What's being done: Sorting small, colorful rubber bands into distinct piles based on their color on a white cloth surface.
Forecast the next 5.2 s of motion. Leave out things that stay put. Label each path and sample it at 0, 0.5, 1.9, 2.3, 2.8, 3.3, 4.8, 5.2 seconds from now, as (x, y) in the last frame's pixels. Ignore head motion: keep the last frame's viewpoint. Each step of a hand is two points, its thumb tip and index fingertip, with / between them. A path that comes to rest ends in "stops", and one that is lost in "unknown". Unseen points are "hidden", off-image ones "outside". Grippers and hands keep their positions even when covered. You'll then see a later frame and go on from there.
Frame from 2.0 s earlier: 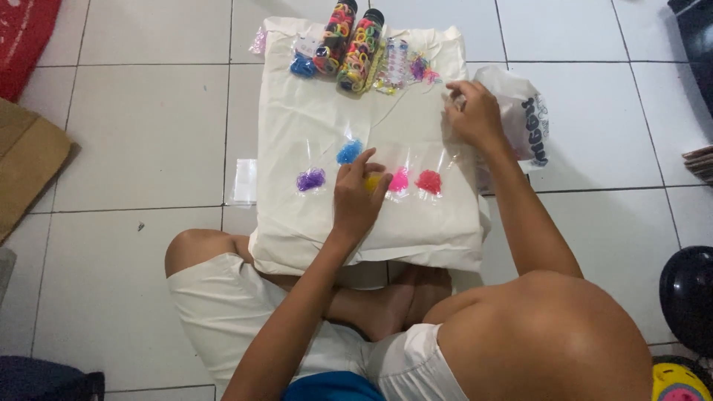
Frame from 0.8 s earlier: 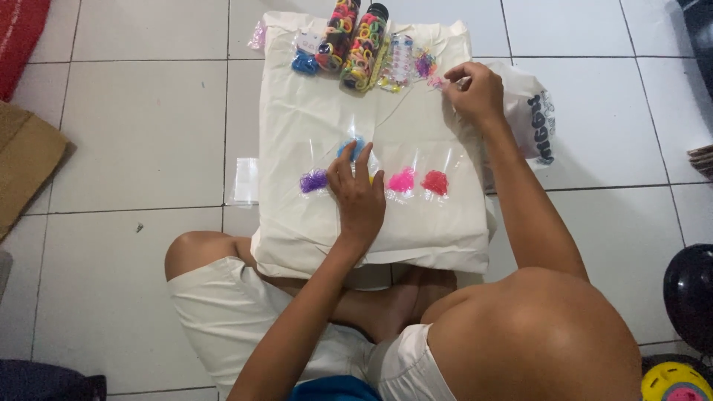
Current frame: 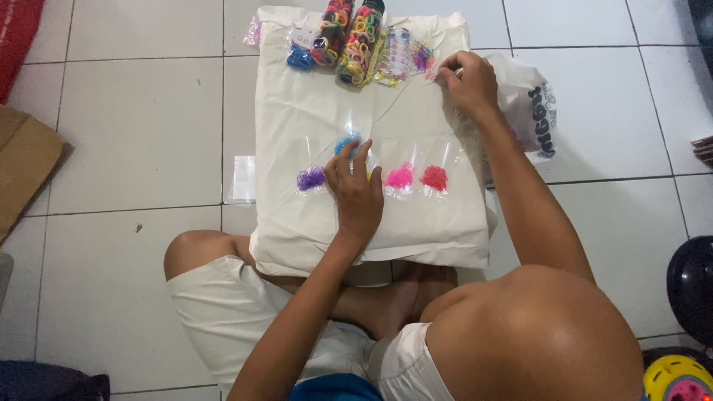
small pink rubber band: hidden (408, 107) (408, 107) (408, 107) (408, 107) (408, 107) (415, 144) hidden
left hand: (376, 172)/(370, 144) (376, 171)/(371, 143) (397, 178)/(386, 157) (399, 182)/(385, 163) (398, 180)/(388, 173) stops
right hand: (442, 74)/(444, 75) (424, 84)/(422, 80) (429, 90)/(431, 89) (421, 103)/(423, 99) (429, 104)/(427, 95) (441, 97)/(440, 93) (424, 138)/(423, 136) (410, 157)/(409, 150)

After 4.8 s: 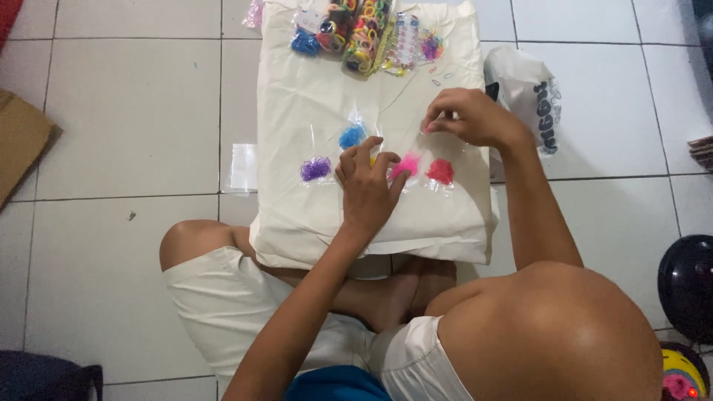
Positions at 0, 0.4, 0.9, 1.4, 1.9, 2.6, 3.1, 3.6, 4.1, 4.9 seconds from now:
clear bag of purple rubber bands: (315, 168) (315, 168) (315, 168) (315, 168) (315, 168) (315, 168) (315, 168) (315, 168) (314, 167) (343, 177)
left hand: (407, 169)/(395, 161) (407, 170)/(396, 161) (409, 170)/(397, 161) (406, 171)/(400, 162) (407, 170)/(401, 156) (410, 174)/(402, 156) (404, 174)/(397, 147) (382, 160)/(360, 136) (327, 162)/(308, 153) (353, 184)/(339, 157)
right hand: (431, 129)/(430, 126) (417, 147)/(415, 140) (417, 163)/(413, 155) (412, 167)/(415, 158) (409, 167)/(410, 160) (442, 115)/(441, 104) (443, 87)/(442, 77) (438, 88)/(441, 88) (432, 103)/(434, 102) (383, 157)/(382, 155)

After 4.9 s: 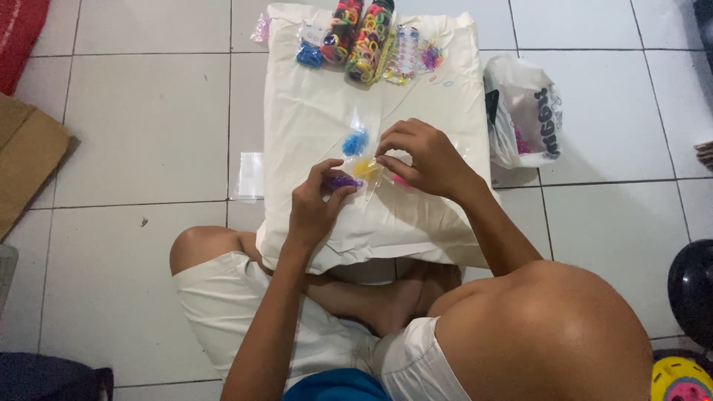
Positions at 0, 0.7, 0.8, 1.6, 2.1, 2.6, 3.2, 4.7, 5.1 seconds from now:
clear bag of pink rubber bands: (400, 180) (400, 180) (400, 180) (392, 184) (400, 157) stops
clear bag of purple rubber bands: (342, 180) (322, 172) (321, 173) (318, 168) (318, 159) stops
left hand: (354, 187)/(339, 161) (336, 170)/(315, 152) (334, 168)/(312, 150) (333, 163)/(299, 141) (334, 165)/(308, 142) (338, 168)/(309, 141) (328, 163)/(295, 143) (380, 185)/(366, 163) (436, 198)/(427, 175)
right hand: (381, 160)/(380, 158) (441, 128)/(430, 118) (443, 134)/(433, 127) (416, 153)/(419, 150) (430, 123)/(424, 118) (453, 83)/(445, 70) (452, 97)/(449, 89) (435, 88)/(439, 82) (453, 149)/(456, 151)

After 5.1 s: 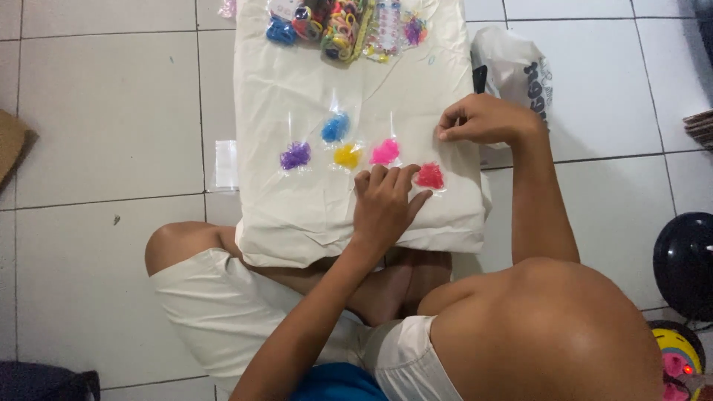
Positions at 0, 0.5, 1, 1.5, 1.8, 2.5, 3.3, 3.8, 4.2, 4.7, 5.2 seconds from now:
clear bag of light blue rubber bands: (335, 127) (335, 127) (335, 127) (335, 127) (335, 127) (335, 127) (345, 142) (351, 152) (373, 170) (373, 177) (370, 180)
small blue rubber band: (431, 60) (431, 60) hidden hidden hidden hidden hidden (438, 63) (392, 132) hidden hidden
left hand: (427, 189)/(417, 166) (428, 190)/(416, 163) (421, 190)/(409, 157) (392, 190)/(377, 164) (362, 165)/(328, 134) (356, 167)/(324, 144) (331, 90)/(326, 86) (332, 135)/(329, 133) (371, 163)/(365, 161) stops
right hand: (445, 137)/(447, 139) (446, 156)/(448, 161) (436, 83)/(435, 67) (428, 66)/(429, 53) (433, 67)/(435, 53) (435, 66)/(436, 66) (432, 68)/(433, 67) (436, 69)/(435, 69) (399, 130)/(399, 130) (383, 153)/(382, 155) (374, 174)/(369, 171)

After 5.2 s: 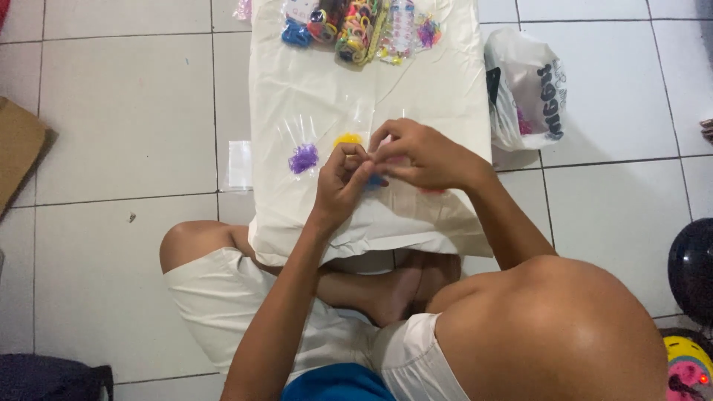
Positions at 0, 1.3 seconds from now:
right hand: (380, 173)/(375, 170) (444, 54)/(447, 39)

